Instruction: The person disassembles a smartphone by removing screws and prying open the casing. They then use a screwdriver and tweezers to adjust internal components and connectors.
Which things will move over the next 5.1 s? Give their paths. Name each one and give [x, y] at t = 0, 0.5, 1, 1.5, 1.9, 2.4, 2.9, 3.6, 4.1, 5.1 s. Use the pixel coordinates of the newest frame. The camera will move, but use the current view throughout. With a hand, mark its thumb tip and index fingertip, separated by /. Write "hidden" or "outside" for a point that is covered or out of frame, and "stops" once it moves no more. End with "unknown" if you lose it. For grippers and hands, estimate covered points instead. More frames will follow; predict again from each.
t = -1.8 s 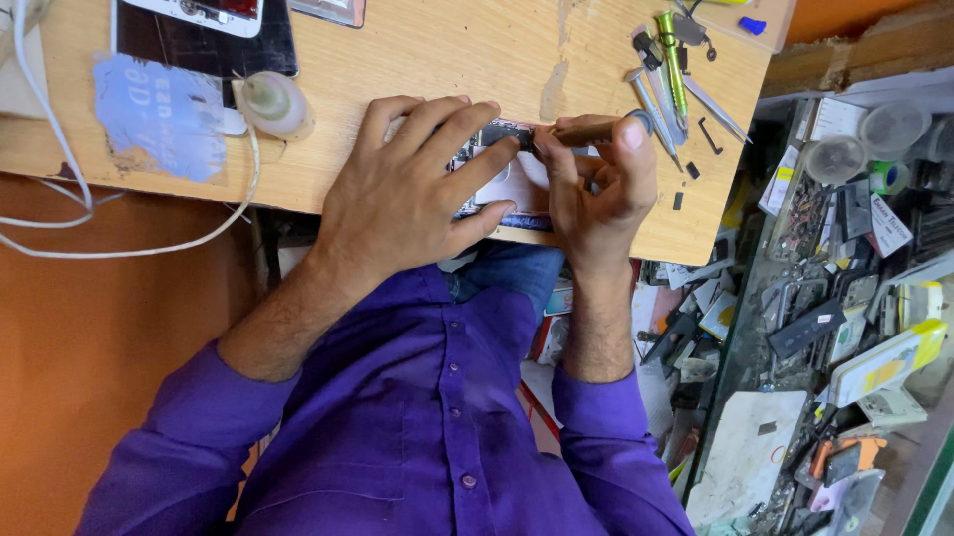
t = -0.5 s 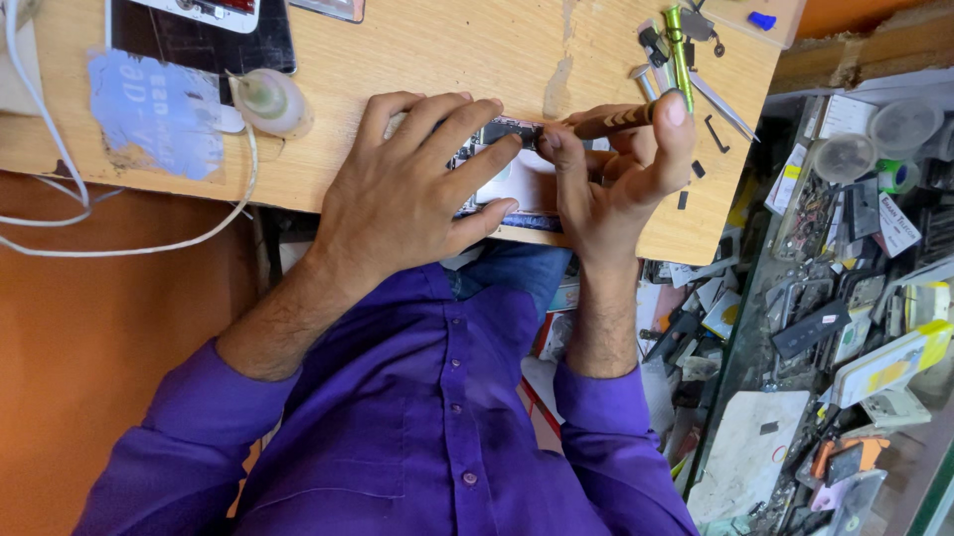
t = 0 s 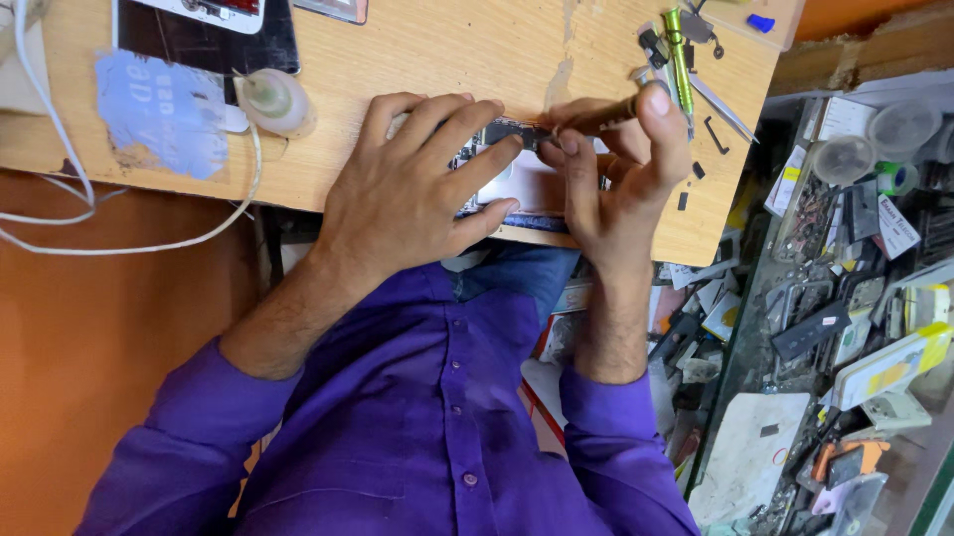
brown screwdriver with black cap: [604, 116] [603, 114] [601, 103] [599, 102] [609, 106] [593, 121] [596, 124] [651, 114] [640, 111] [590, 116]
right hand: [563, 129]/[642, 93] [564, 124]/[652, 88] [554, 114]/[646, 78] [541, 119]/[645, 80] [549, 123]/[648, 83] [547, 135]/[632, 99] [542, 127]/[628, 89] [587, 128]/[751, 118] [571, 127]/[723, 106] [549, 141]/[627, 98]

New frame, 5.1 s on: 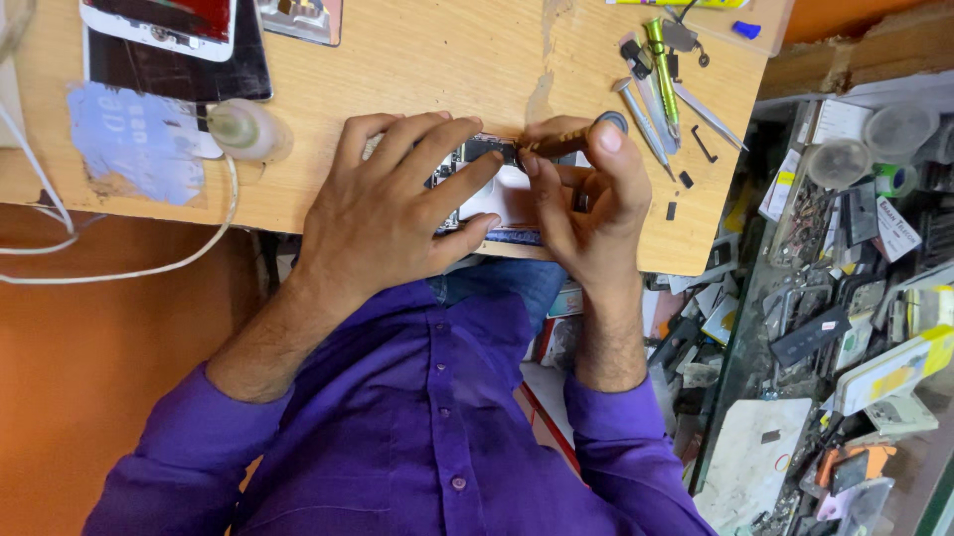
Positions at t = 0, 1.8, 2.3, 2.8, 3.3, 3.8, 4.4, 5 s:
opened rose-gold smartphone housing: [499, 183] [499, 183] [499, 183] [499, 183] [499, 183] [499, 183] [499, 183] [527, 188]
brown screwdriver with black cap: [571, 140] [733, 80] [725, 161] [736, 163] [729, 162] [711, 173] [705, 173] [647, 228]
left hand: [490, 223]/[490, 157] [484, 176]/[475, 139] unknown
right hand: [535, 163]/[602, 125] [664, 74]/[856, 73] [683, 148]/[829, 174] [695, 150]/[834, 174] [683, 157]/[819, 166] [674, 173]/[751, 141] [670, 175]/[745, 140] [604, 212]/[653, 184]

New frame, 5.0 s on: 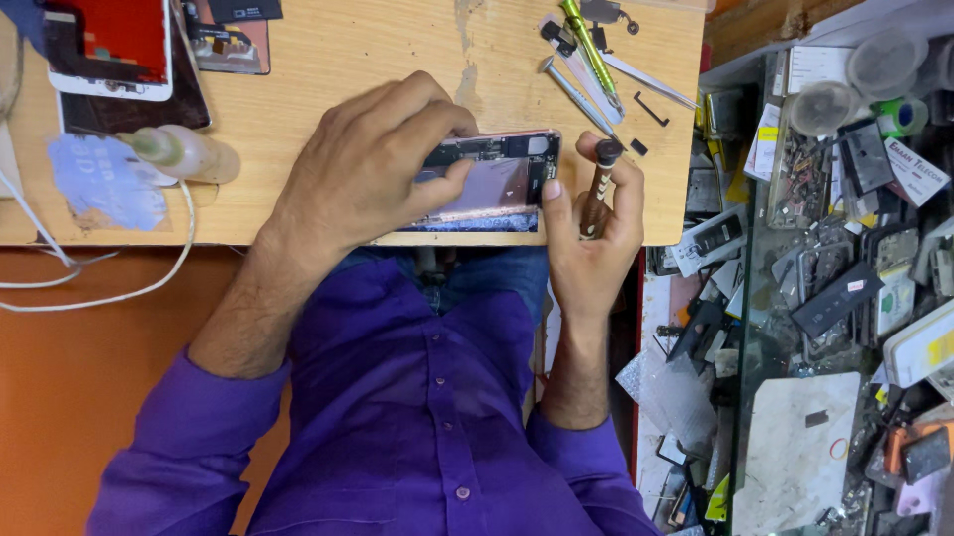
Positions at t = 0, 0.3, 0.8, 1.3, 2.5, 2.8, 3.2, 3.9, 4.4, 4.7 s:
opened rose-gold smartphone housing: [474, 174] [478, 190] [486, 188] [482, 186] [483, 188] [494, 207] [520, 227] [518, 229] [503, 232] [525, 229]
brown screwdriver with black cap: [598, 194] [576, 182] [572, 173] [570, 172] [577, 179] [592, 216] [630, 261] [628, 269] [610, 263] [631, 264]
dark blue bubble-wrap pouch: [465, 223] [465, 223] [465, 223] [465, 223] [465, 223] [463, 148] [463, 156] stops
left hand: [464, 168]/[456, 135] [468, 181]/[471, 149] [491, 190]/[478, 141] [492, 180]/[475, 143] [492, 184]/[475, 159] [493, 207]/[482, 186] [507, 227]/[502, 205] [513, 229]/[499, 214] [515, 237]/[506, 219] [528, 233]/[524, 212]
right hand: [554, 186]/[594, 149] [516, 187]/[579, 127] [517, 181]/[563, 135] [516, 180]/[560, 132] [519, 175]/[567, 146] [528, 200]/[587, 178] [555, 227]/[633, 215] [545, 233]/[636, 214] [531, 234]/[626, 191] [543, 234]/[647, 196]

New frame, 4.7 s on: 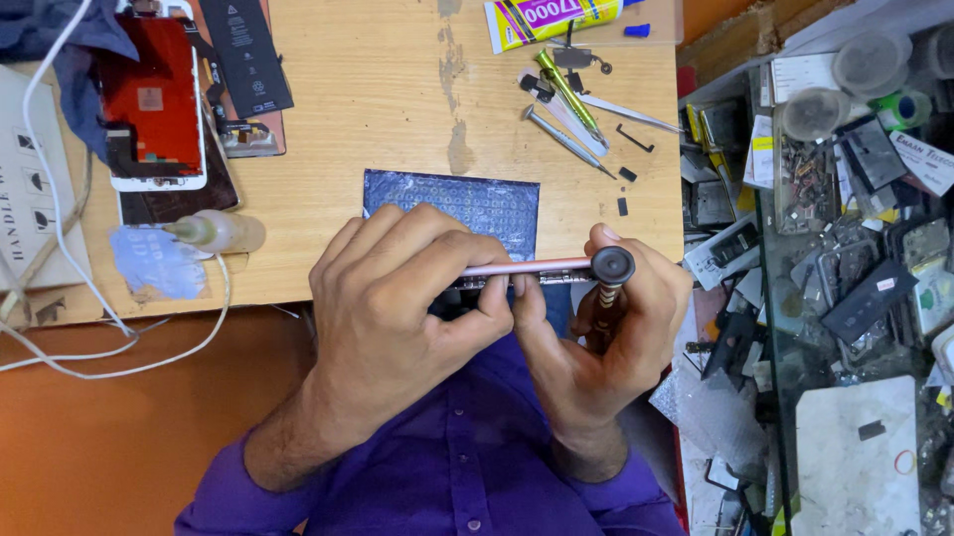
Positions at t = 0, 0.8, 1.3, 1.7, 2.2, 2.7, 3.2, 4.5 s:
opened rose-gold smartphone housing: [499, 277] [519, 279] [509, 271] [530, 275] [524, 278] [528, 282] [531, 288] [530, 301]
brown screwdriver with black cap: [604, 302] [626, 301] [635, 312] [615, 277] [604, 272] [615, 288] [622, 303] [629, 312]
left hand: [499, 282]/[489, 266] [515, 284]/[508, 263] [498, 275]/[483, 255] [501, 282]/[485, 276] [490, 291]/[485, 281] [491, 296]/[477, 285] [494, 298]/[486, 290] [500, 316]/[471, 312]
right hand: [522, 278]/[607, 239] [535, 278]/[626, 249] [560, 275]/[651, 233] [519, 278]/[637, 237] [514, 285]/[605, 232] [506, 285]/[618, 243] [507, 289]/[623, 255] [513, 302]/[632, 269]

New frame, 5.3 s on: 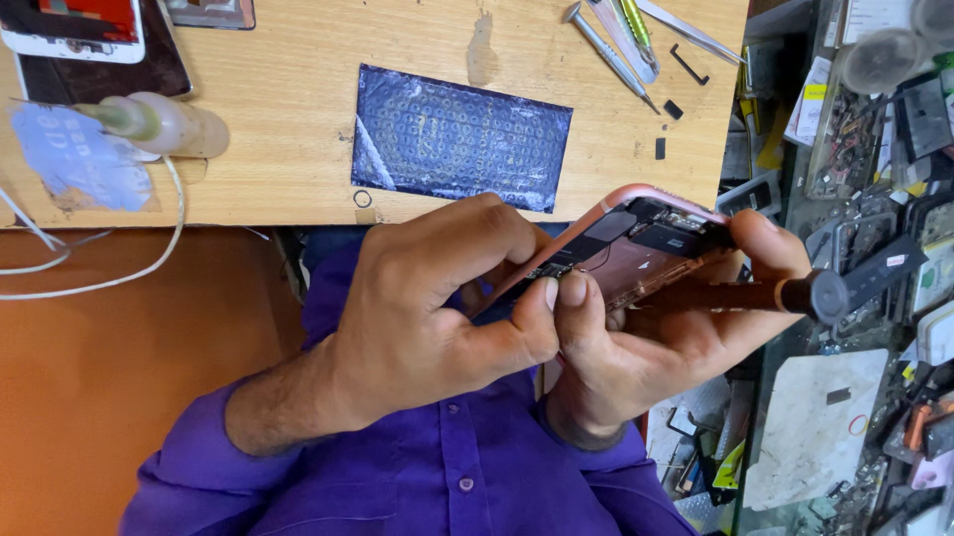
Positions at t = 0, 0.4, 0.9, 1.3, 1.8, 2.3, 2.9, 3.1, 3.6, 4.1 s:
brown screwdriver with black cap: [730, 296] [731, 311] [731, 312] [735, 313] [735, 320] [731, 314] [732, 309] [729, 309] [722, 315] [732, 305]
right hand: [571, 261]/[740, 241] [573, 264]/[743, 249] [573, 264]/[752, 254] [584, 269]/[756, 263] [592, 285]/[754, 270] [602, 291]/[750, 264] [615, 294]/[742, 256] [620, 295]/[738, 254] [630, 302]/[732, 253] [647, 307]/[724, 243]

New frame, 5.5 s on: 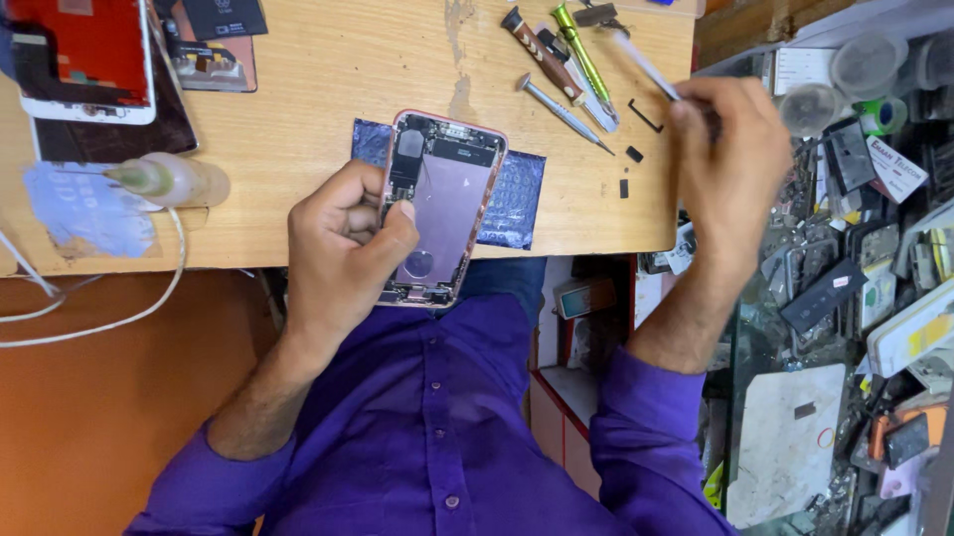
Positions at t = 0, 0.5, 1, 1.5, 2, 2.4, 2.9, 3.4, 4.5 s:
opened rose-gold smartphone housing: [434, 210] [522, 264] [550, 280] [549, 288] [550, 291] [549, 298] stops
silver metal tweezers: [651, 71] [677, 340] [649, 380] [651, 388] [636, 395] [614, 415] [593, 408] [579, 400] [562, 410]
left hand: [411, 206]/[404, 212] [487, 278]/[470, 276] [511, 315]/[490, 296] [511, 324]/[491, 299] [510, 328]/[490, 302] [513, 325]/[482, 302] [522, 328]/[486, 311] [517, 322]/[483, 310] [510, 320]/[486, 307]
right hand: [685, 113]/[691, 104] [623, 339]/[685, 309] [579, 347]/[641, 346] [594, 366]/[655, 352] [588, 388]/[653, 368] [561, 394]/[629, 387] [551, 386]/[636, 397] [555, 381]/[635, 397] [544, 371]/[623, 404]

